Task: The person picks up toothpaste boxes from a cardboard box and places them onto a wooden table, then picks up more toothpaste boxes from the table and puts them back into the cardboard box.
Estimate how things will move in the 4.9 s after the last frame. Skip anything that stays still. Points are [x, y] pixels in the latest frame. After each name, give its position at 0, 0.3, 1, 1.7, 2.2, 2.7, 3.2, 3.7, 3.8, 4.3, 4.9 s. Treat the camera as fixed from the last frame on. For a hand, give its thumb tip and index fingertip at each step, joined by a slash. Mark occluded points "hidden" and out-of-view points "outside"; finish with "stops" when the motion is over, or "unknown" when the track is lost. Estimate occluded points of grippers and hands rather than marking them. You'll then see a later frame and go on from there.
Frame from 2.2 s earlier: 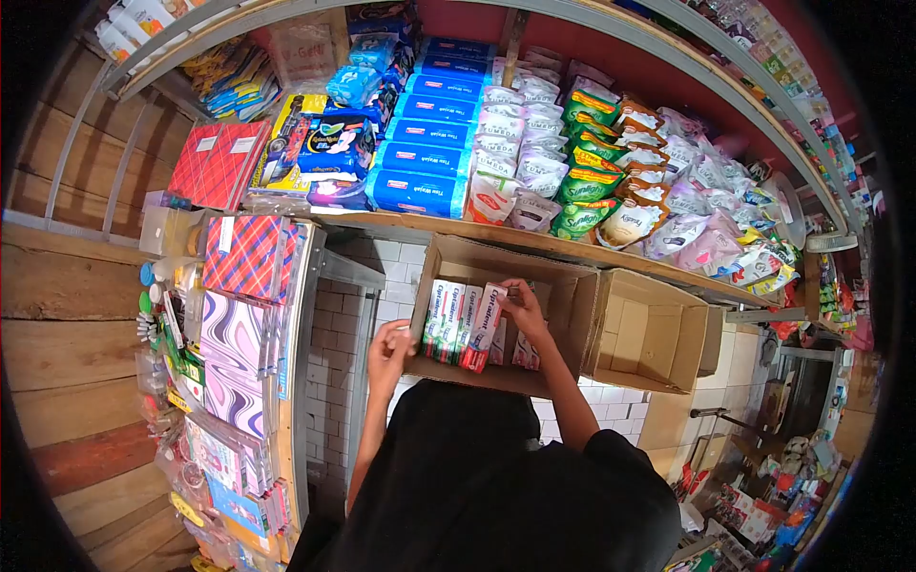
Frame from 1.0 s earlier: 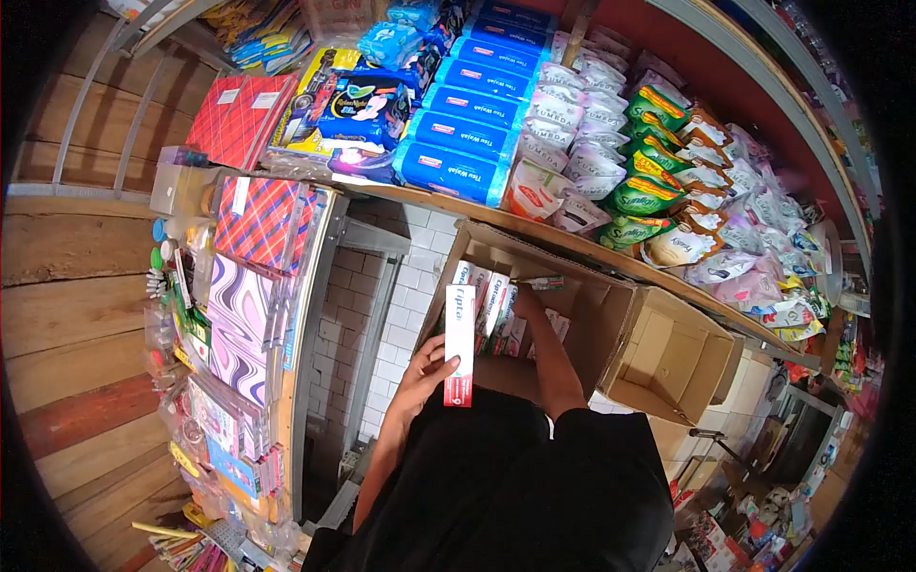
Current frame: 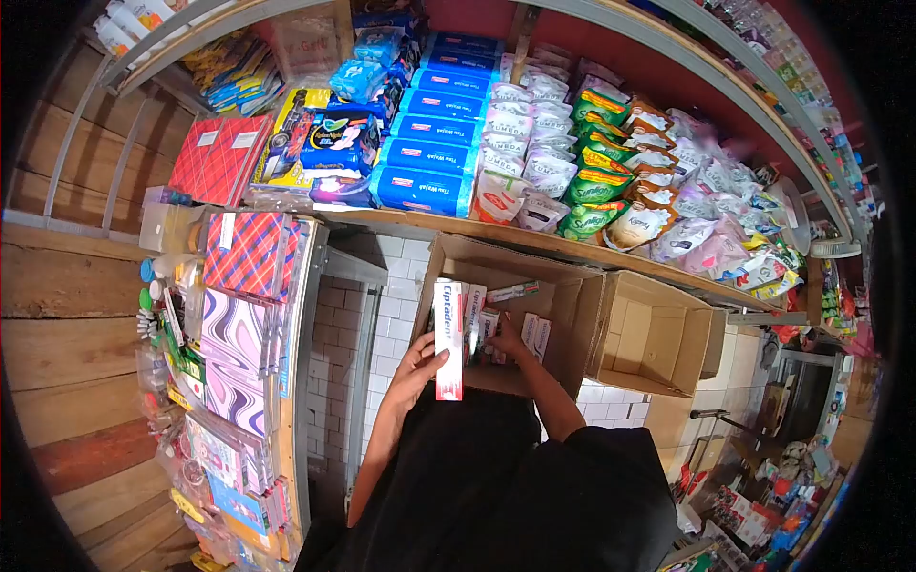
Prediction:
red and white Ciptadent toothpaste box: [449, 340] [442, 344] [424, 360] [424, 387] [391, 468] [381, 557] outside outside outside outside outside
green and white Ciptadent toothpaste box: [484, 332] [487, 336] [463, 366] [453, 377] [403, 455] [373, 552] outside outside outside outside outside
left hand: [447, 354]/[445, 335] [439, 358]/[438, 338] [418, 371]/[422, 349] [424, 397]/[419, 375] [396, 476]/[385, 458] [389, 562]/[377, 550] outside outside outside outside outside
right hand: [484, 340]/[495, 309] [487, 341]/[493, 319] [472, 344]/[471, 331] [451, 363]/[447, 341] [417, 464]/[386, 424] [397, 555]/[360, 536] outside outside outside outside outside

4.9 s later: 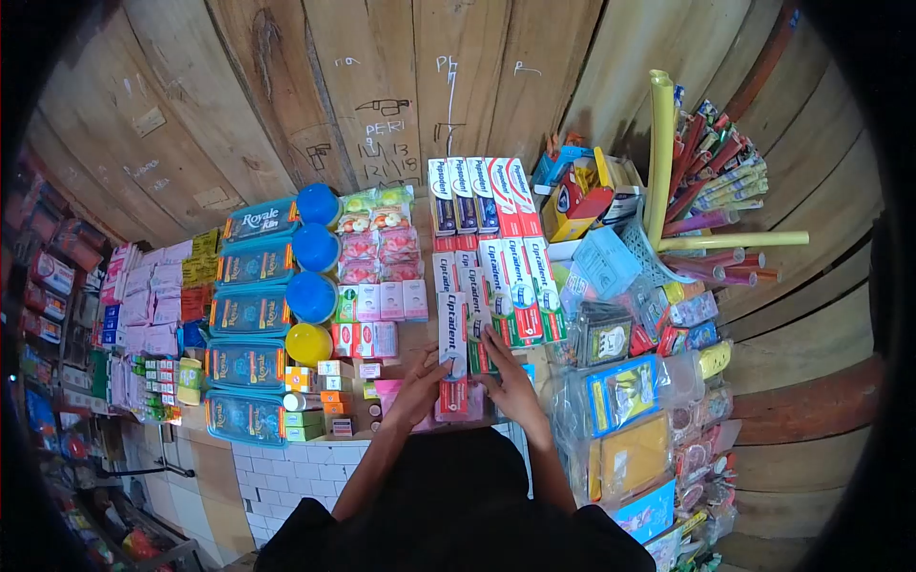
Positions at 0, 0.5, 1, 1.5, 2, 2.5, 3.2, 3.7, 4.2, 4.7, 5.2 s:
red and white Ciptadent toothpaste box: [452, 353] [453, 336] [447, 342] [452, 348] [449, 302] [447, 295] [447, 295] [447, 295] [447, 295] [447, 295] hidden
green and white Ciptadent toothpaste box: [477, 320] [475, 293] [472, 293] [473, 293] [473, 293] [473, 293] [473, 293] [473, 293] [473, 293] [473, 293] hidden
left hand: [448, 362]/[446, 343] [449, 344]/[447, 326] [443, 349]/[441, 331] [444, 358]/[447, 339] [440, 347]/[440, 326] [438, 345]/[439, 327] [440, 360]/[437, 338] [473, 413]/[475, 420] [475, 503]/[462, 496] [464, 509]/[454, 495] [449, 495]/[441, 485]
right hand: [479, 379]/[486, 332] [487, 347]/[484, 307] [479, 349]/[481, 316] [453, 408]/[456, 356] [460, 363]/[458, 324] [459, 351]/[458, 317] [458, 356]/[459, 326] [483, 385]/[485, 379] [495, 458]/[486, 468] [446, 531]/[439, 536] [407, 571]/[396, 568]

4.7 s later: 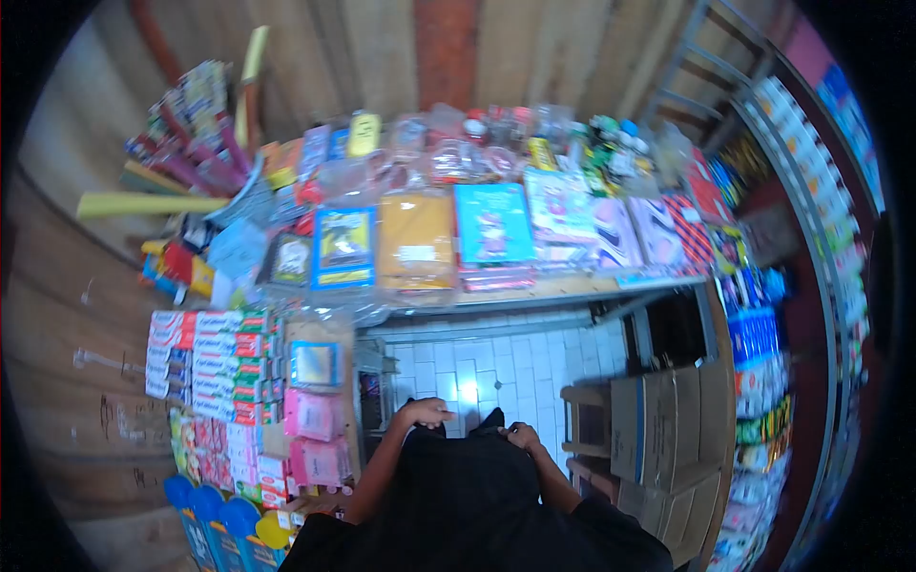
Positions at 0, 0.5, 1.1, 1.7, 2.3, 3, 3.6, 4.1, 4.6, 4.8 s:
green and white Ciptadent toothpaste box: hidden hidden [665, 406] [665, 406] [665, 406] [668, 407] [719, 391] [713, 378] [709, 367] [708, 366]
left hand: [456, 416]/[441, 423] [466, 418]/[456, 424] [545, 378]/[539, 377] [593, 353]/[585, 352] [594, 368]/[585, 369] [621, 358]/[613, 359] [718, 381]/[719, 372] [716, 382]/[713, 372] [714, 372]/[709, 362] [713, 371]/[708, 361]
right hand: [496, 427]/[509, 432] [558, 460]/[559, 468] [581, 456]/[575, 464] [704, 401]/[694, 398] [666, 406]/[675, 403] [679, 403]/[684, 407] [731, 388]/[732, 386] [708, 382]/[701, 381] [664, 390]/[672, 391] [672, 388]/[678, 390]

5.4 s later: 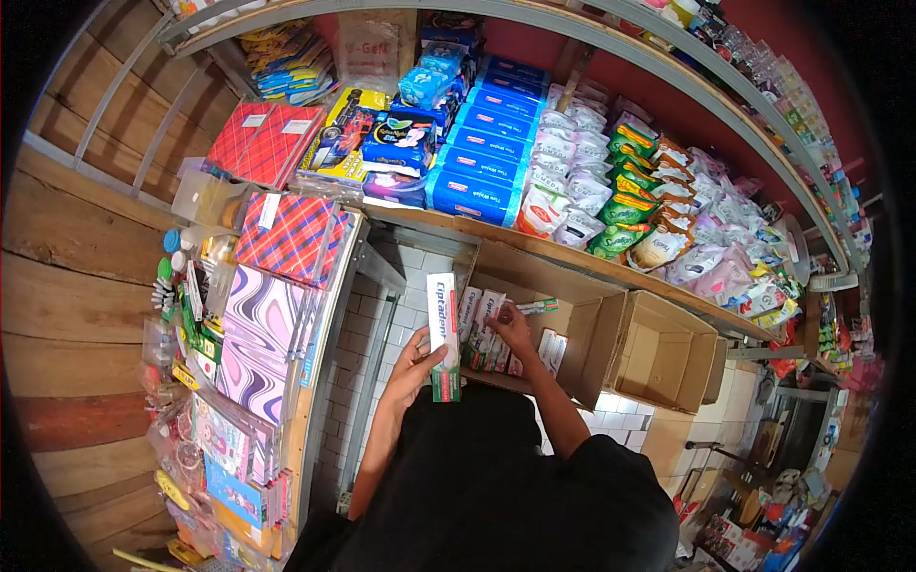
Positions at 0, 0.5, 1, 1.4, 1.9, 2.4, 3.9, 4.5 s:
green and white Ciptadent toothpaste box: [444, 337] [440, 349] [440, 368] [430, 402] [388, 478] [371, 557] outside outside
green and white Ciptadent toothpaste box: [485, 327] [490, 370] [429, 451] [412, 498] outside outside outside outside
left hand: [444, 349]/[441, 328] [436, 359]/[436, 337] [443, 390]/[433, 358] [455, 429]/[423, 395] [409, 500]/[377, 486] outside/[364, 569] outside outside
right hand: [485, 319]/[492, 304] [517, 316]/[520, 301] [474, 344]/[471, 330] [451, 382]/[446, 358] [432, 507]/[385, 466] outside/[357, 558] outside outside

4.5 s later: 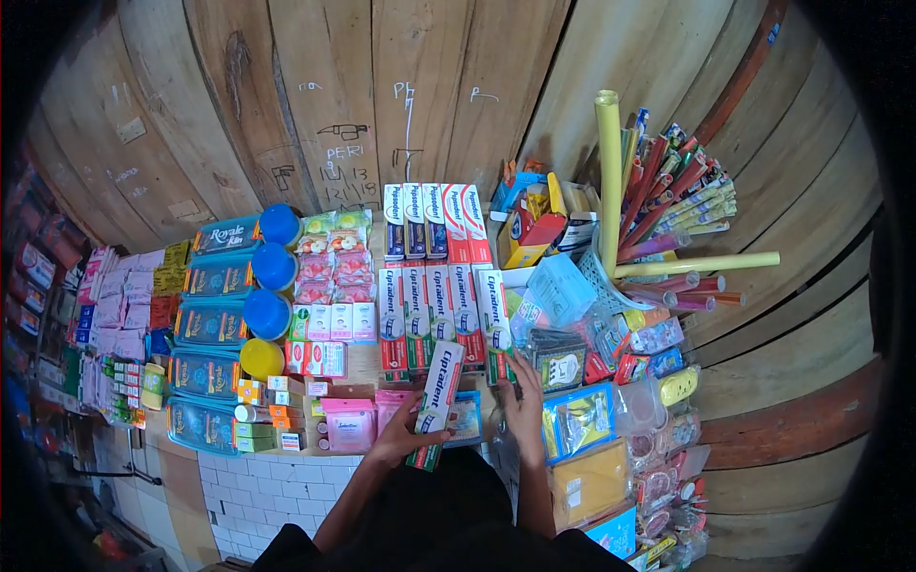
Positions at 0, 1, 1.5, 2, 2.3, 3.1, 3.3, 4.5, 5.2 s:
green and white Ciptadent toothpaste box: [435, 405] [471, 370] [469, 341] [466, 311] [464, 313] [464, 313] [464, 313] hidden hidden
left hand: [448, 437]/[434, 394] [470, 390]/[462, 358] [467, 392]/[460, 363] [461, 391]/[458, 364] [463, 403]/[465, 379] [440, 483]/[429, 482] [417, 479]/[402, 481] [394, 524]/[394, 518] outside
right hand: [503, 381]/[509, 356] [471, 439]/[481, 402] [478, 408]/[482, 385] [473, 372]/[480, 354] [476, 383]/[480, 364] [449, 456]/[454, 463] [439, 480]/[445, 492] outside outside

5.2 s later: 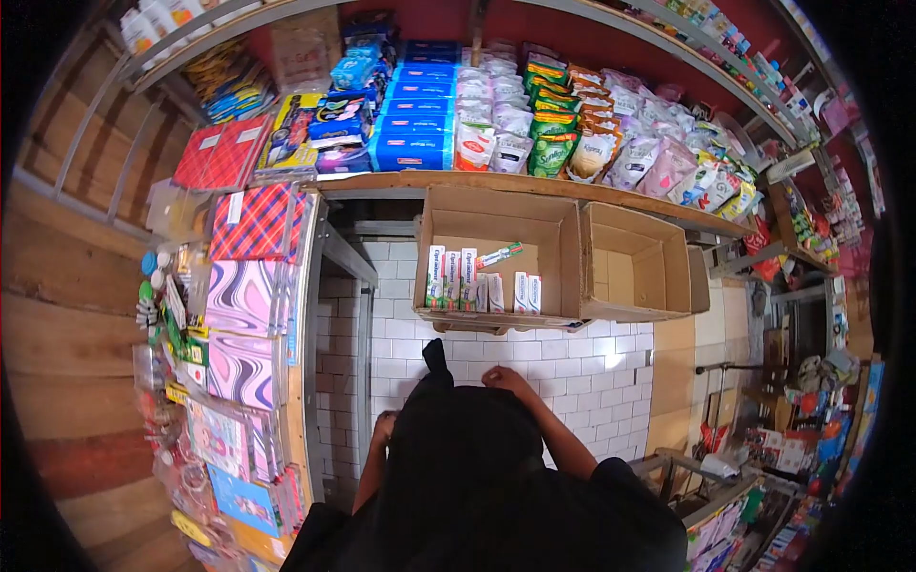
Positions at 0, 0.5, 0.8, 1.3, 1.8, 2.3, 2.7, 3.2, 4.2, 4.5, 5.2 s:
green and white Ciptadent toothpaste box: [468, 279] [468, 279] [468, 279] [468, 286] [472, 279] [471, 255] [454, 259] [438, 270] stops
green and white Ciptadent toothpaste box: hidden hidden hidden hidden hidden hidden [472, 215] [472, 215] [474, 213] [473, 228] [466, 152]
left hand: [398, 411]/[396, 410] [383, 370]/[381, 375] [400, 396]/[396, 395] [420, 385]/[422, 385] [397, 352]/[400, 354] [438, 255]/[434, 250] [461, 261]/[451, 255] [447, 268]/[438, 263] [452, 266]/[443, 262] [450, 266]/[442, 261] [448, 272]/[442, 266]
right hand: [482, 381]/[484, 380] [476, 251]/[469, 252] [472, 254]/[474, 251] [467, 267]/[472, 247] [471, 252]/[477, 242] [467, 212]/[467, 209] [455, 196]/[449, 202] [470, 259]/[464, 245] [474, 266]/[477, 246] [473, 282]/[474, 256] [477, 230]/[474, 230]

